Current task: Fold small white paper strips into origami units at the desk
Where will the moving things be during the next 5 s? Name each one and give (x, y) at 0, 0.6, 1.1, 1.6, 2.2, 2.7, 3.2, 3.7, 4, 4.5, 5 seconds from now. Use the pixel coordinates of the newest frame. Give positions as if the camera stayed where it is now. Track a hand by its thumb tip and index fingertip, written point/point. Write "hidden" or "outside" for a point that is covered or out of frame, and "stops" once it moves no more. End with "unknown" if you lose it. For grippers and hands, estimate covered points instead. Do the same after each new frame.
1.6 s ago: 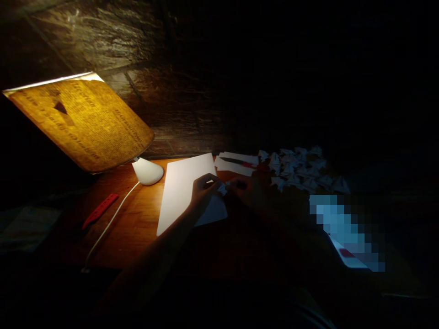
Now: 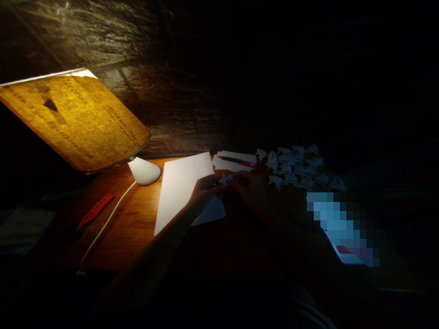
left hand: (227, 187)/(223, 186) (227, 187)/(222, 184) (225, 183)/(218, 183) (229, 186)/(221, 187) (226, 185)/(221, 186) (227, 182)/(219, 188) (228, 183)/(222, 186) (226, 184)/(221, 189) (227, 184)/(220, 190) (221, 177)/(219, 181) (220, 180)/(216, 181)

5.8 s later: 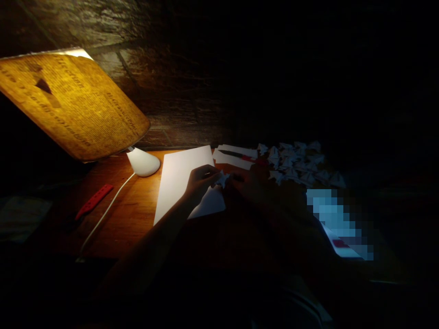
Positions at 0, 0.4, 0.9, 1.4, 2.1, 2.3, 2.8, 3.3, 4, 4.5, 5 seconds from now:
small white folded paper star: (222, 179) (223, 178) (223, 177) (223, 180) (235, 180) (237, 180) (237, 179) (237, 181) (237, 182) (235, 178) (235, 176)
left hand: (224, 175)/(218, 176) (224, 174)/(219, 176) (223, 174)/(218, 176) (224, 175)/(220, 176) (217, 170)/(217, 170) (215, 171)/(216, 171) (214, 171)/(215, 171) (215, 173)/(216, 172) (220, 175)/(219, 175) stops

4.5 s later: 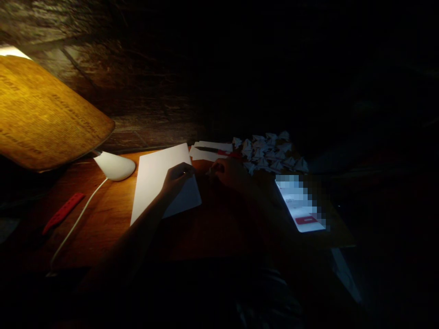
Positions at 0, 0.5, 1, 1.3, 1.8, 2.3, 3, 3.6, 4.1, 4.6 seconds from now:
small white folded paper star: (211, 173) (211, 170) (208, 174) (208, 176) (224, 168) (248, 165) hidden hidden hidden hidden
left hand: (195, 172)/(194, 173) (193, 172)/(193, 173) (191, 172)/(193, 173) (189, 171)/(190, 171) (188, 172)/(190, 172) (189, 174)/(191, 173) (185, 174)/(187, 174) (188, 212)/(195, 189) (138, 241)/(137, 217) (175, 225)/(171, 200)
right hand: (217, 172)/(211, 169) (215, 169)/(213, 168) (211, 173)/(212, 171) (211, 173)/(211, 171) (229, 166)/(226, 165) (263, 154)/(260, 155) (241, 158)/(239, 156) (228, 214)/(223, 203) (222, 225)/(223, 200) (225, 222)/(236, 196)

